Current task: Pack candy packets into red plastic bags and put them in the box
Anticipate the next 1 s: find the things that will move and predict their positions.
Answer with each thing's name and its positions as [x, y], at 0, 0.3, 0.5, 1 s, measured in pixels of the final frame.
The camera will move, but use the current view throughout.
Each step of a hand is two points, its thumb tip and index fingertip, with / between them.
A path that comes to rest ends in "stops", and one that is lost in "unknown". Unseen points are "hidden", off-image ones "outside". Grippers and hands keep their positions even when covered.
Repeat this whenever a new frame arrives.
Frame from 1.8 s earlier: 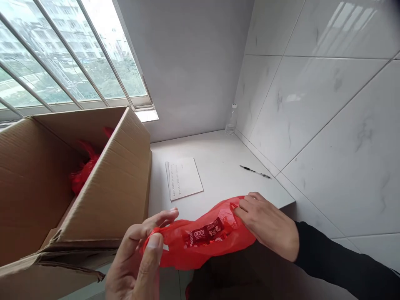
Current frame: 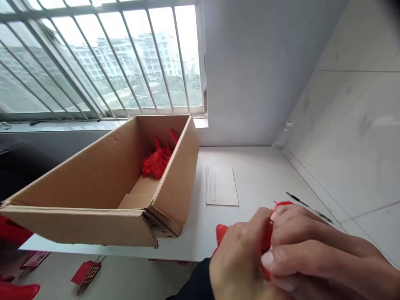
red plastic bag: [262, 242] [261, 258] [241, 256] [243, 228]
left hand: [294, 254]/[276, 228] [253, 203]/[263, 227] [250, 209]/[263, 223] [235, 227]/[248, 219]

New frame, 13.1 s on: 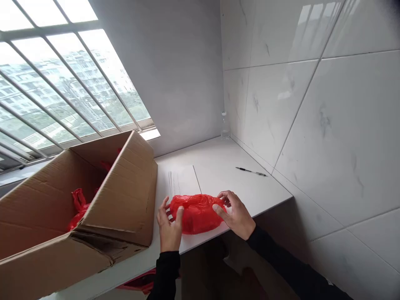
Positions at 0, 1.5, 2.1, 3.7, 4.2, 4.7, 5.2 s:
red plastic bag: [197, 213] [185, 213] [188, 206] [194, 214] [195, 216] [189, 219] [184, 222]
dark red candy packet: hidden hidden hidden [199, 221] [198, 213] [187, 214] hidden
left hand: [182, 205]/[170, 197] [169, 207]/[168, 210] [175, 214]/[173, 211] [179, 207]/[175, 206] [178, 199]/[180, 207] unknown
right hand: [216, 206]/[218, 200] [197, 220]/[195, 224] [209, 199]/[204, 198] [214, 219]/[207, 213] [219, 210]/[211, 203] [199, 221]/[194, 219] [197, 222]/[198, 225]

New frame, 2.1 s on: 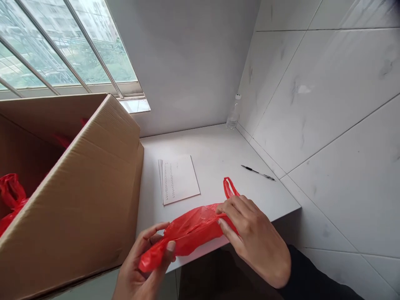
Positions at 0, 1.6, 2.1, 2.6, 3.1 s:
red plastic bag: [194, 228] [197, 232] [198, 235] [187, 232] [180, 241]
dark red candy packet: hidden [198, 234] [199, 226] [185, 229] hidden
left hand: [175, 245]/[167, 229] [181, 232]/[172, 222] [179, 216]/[178, 224] unknown
right hand: [225, 218]/[218, 217] [218, 234]/[209, 224] [226, 222]/[215, 210] [200, 236]/[193, 232] [196, 235]/[196, 238]

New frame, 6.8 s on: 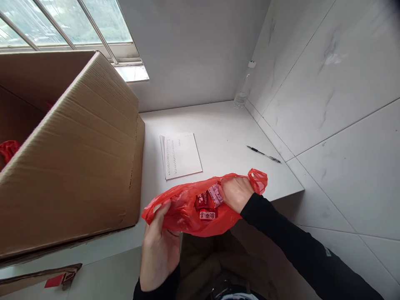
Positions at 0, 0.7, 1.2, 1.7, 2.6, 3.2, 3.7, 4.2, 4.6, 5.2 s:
red plastic bag: [200, 207] [202, 207] [203, 204] [200, 204] [200, 208] [202, 207] [197, 209] [194, 212] [193, 215] [191, 217]
red and gold candy packet: hidden hidden [225, 192] [224, 183] [225, 188] [221, 195] [223, 192] stops
left hand: [171, 198]/[172, 198] [173, 199]/[176, 197] [189, 203]/[184, 199] [184, 195]/[183, 194] [182, 198]/[182, 196] [186, 198]/[185, 196] [184, 198]/[184, 197] [182, 201]/[183, 201] [180, 203]/[178, 202] [177, 206]/[174, 206]
right hand: [221, 184]/[226, 191] [221, 189]/[226, 194] [229, 184]/[229, 185] [223, 200]/[219, 197] [230, 205]/[219, 199] [230, 205]/[221, 193] [215, 217]/[208, 216] [194, 212]/[190, 210] [194, 212]/[193, 208] [194, 203]/[192, 202]

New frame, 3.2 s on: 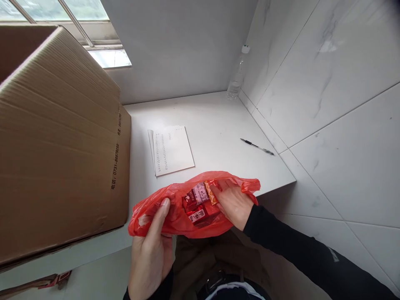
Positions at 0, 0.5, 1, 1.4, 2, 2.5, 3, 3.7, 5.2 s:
red plastic bag: [193, 206] [187, 208] [184, 211] [183, 214] [181, 217] [181, 214] [184, 214] [193, 211] [194, 210]
left hand: [172, 199]/[172, 196] [171, 199]/[170, 198] [168, 203]/[169, 202] [166, 205]/[165, 203] [162, 208]/[160, 207] [155, 206]/[154, 208] [157, 204]/[156, 205] [163, 203]/[162, 203] [168, 203]/[166, 201]
right hand: [222, 202]/[213, 190] [207, 214]/[200, 214] [185, 211]/[182, 208] [185, 210]/[185, 205] [185, 201]/[183, 200] [202, 216]/[198, 215] [200, 212]/[198, 210] [231, 211]/[218, 202] [227, 206]/[220, 198]

